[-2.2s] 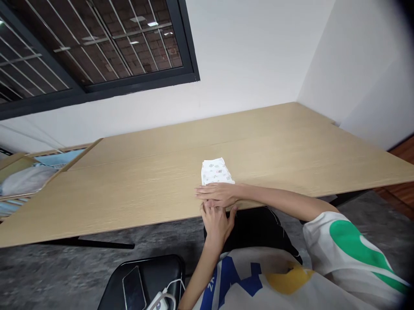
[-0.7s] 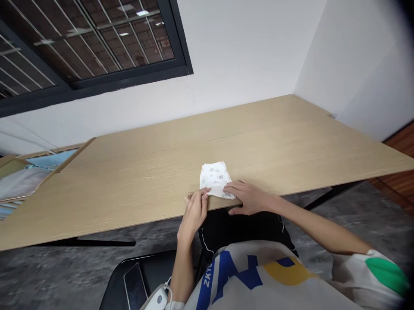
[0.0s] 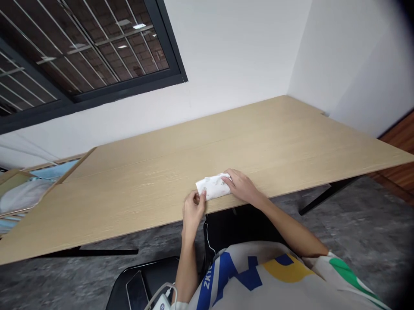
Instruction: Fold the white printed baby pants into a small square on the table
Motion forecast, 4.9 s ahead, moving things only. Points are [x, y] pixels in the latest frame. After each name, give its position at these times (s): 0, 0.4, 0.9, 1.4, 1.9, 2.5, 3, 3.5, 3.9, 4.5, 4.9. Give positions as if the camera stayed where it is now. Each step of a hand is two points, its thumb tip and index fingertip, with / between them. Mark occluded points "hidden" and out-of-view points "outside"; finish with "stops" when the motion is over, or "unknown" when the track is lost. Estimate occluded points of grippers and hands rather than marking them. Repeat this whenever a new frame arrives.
white printed baby pants: [214, 187] [214, 186] [216, 185] [217, 185] [216, 184] [217, 182] [217, 179] [217, 179] [219, 181] [362, 228] [363, 224]
left hand: [205, 191]/[203, 197] [208, 189]/[200, 180] [220, 196]/[208, 180] [224, 197]/[212, 181] [211, 195]/[210, 182] [215, 192]/[207, 187] [229, 203]/[223, 196] [222, 196]/[217, 187] [214, 186]/[211, 188] [358, 242]/[351, 211] [379, 240]/[364, 210]
right hand: [224, 177]/[224, 179] [219, 178]/[218, 169] [221, 189]/[218, 173] [222, 196]/[219, 173] [228, 188]/[219, 176] [215, 166]/[215, 156] [211, 200]/[202, 189] [215, 175]/[214, 165] [221, 174]/[221, 169] [363, 184]/[371, 184] [365, 188]/[375, 190]

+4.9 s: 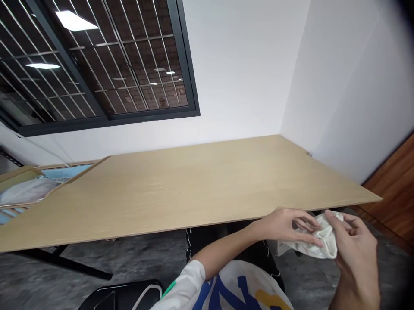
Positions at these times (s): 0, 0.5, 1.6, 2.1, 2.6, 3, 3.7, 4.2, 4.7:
white printed baby pants: [318, 239] [308, 235] [222, 191] [217, 181] stops
left hand: [328, 251]/[324, 230] [281, 196]/[280, 194] [181, 170]/[184, 166] [185, 162]/[190, 161] [198, 173]/[197, 170] [202, 172]/[199, 167] [233, 195]/[229, 188] [249, 224]/[235, 208] [252, 222]/[240, 211]

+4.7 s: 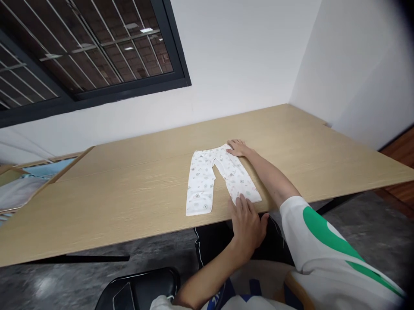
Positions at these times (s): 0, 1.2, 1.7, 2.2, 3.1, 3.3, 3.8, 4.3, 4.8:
white printed baby pants: [217, 167] [215, 167] [207, 182] [203, 184] [201, 182] [201, 182] [201, 182] [204, 187] [201, 200]
left hand: [266, 213]/[250, 200] [257, 198]/[255, 207] [205, 209]/[205, 221] [190, 213]/[185, 217] [218, 224]/[207, 209] [220, 225]/[207, 209] [219, 224]/[206, 210] [200, 235]/[210, 222] [188, 245]/[193, 241]
right hand: [227, 149]/[227, 143] [225, 143]/[227, 141] [201, 145]/[201, 141] [189, 150]/[191, 144] [193, 193]/[184, 186] [194, 177]/[189, 171] [195, 160]/[191, 154] [214, 228]/[210, 216] [220, 222]/[214, 221]

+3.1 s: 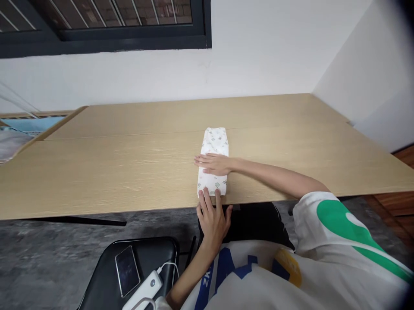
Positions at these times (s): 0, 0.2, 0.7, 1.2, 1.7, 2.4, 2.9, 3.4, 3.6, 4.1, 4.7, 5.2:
white printed baby pants: [213, 162] [213, 162] [213, 162] [219, 168] [227, 180] [219, 164] [222, 165] [222, 165] [222, 165] [226, 180] [231, 180] [228, 174]
left hand: [227, 205]/[217, 190] [229, 206]/[217, 190] [227, 205]/[216, 190] [209, 213]/[220, 202] [206, 223]/[215, 220] [228, 191]/[222, 178] [229, 192]/[220, 186] [229, 192]/[223, 179] [229, 192]/[222, 179] [230, 208]/[222, 194] [217, 188]/[213, 191] [213, 176]/[207, 174]
right hand: [203, 172]/[193, 164] [204, 156]/[198, 149] [205, 139]/[201, 131] [227, 209]/[222, 197] [242, 205]/[235, 202] [216, 148]/[211, 145] [204, 189]/[192, 182] [207, 163]/[199, 153] [209, 158]/[201, 149] [240, 212]/[229, 192] [241, 179]/[238, 180] [237, 167]/[239, 163]

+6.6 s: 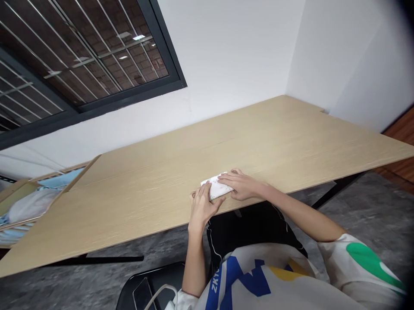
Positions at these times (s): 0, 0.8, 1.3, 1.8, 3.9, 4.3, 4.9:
white printed baby pants: [217, 186] [220, 182] [219, 180] [219, 180] [361, 220] [335, 219] [270, 216]
left hand: [223, 197]/[213, 183] [219, 193]/[209, 185] [230, 201]/[226, 192] [233, 200]/[227, 188] [371, 214]/[372, 205] [335, 189]/[344, 185] [214, 165]/[223, 157]
right hand: [231, 191]/[217, 182] [214, 172]/[210, 162] [211, 200]/[202, 191] [217, 184]/[214, 170] [367, 201]/[385, 172] [357, 201]/[353, 184] unknown

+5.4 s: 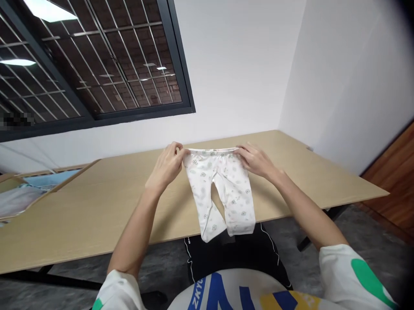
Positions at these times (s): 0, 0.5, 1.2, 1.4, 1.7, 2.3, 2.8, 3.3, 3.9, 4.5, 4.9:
white printed baby pants: [219, 182] [203, 167] [217, 187] [217, 188] [216, 184] [215, 184] [213, 184] [202, 198] stops
left hand: [179, 157]/[189, 155] [141, 145]/[152, 143] [187, 167]/[193, 168] [196, 173]/[198, 173] [202, 175]/[199, 170] [261, 213]/[253, 214] [241, 207]/[240, 217] [189, 224]/[190, 232] [213, 237]/[205, 221] [217, 241]/[205, 227] [216, 241]/[204, 225]
right hand: [242, 157]/[234, 157] [251, 141]/[240, 141] [232, 160]/[228, 162] [227, 169]/[225, 169] [227, 168]/[224, 167] [226, 165]/[226, 165] [220, 159]/[222, 158] unknown

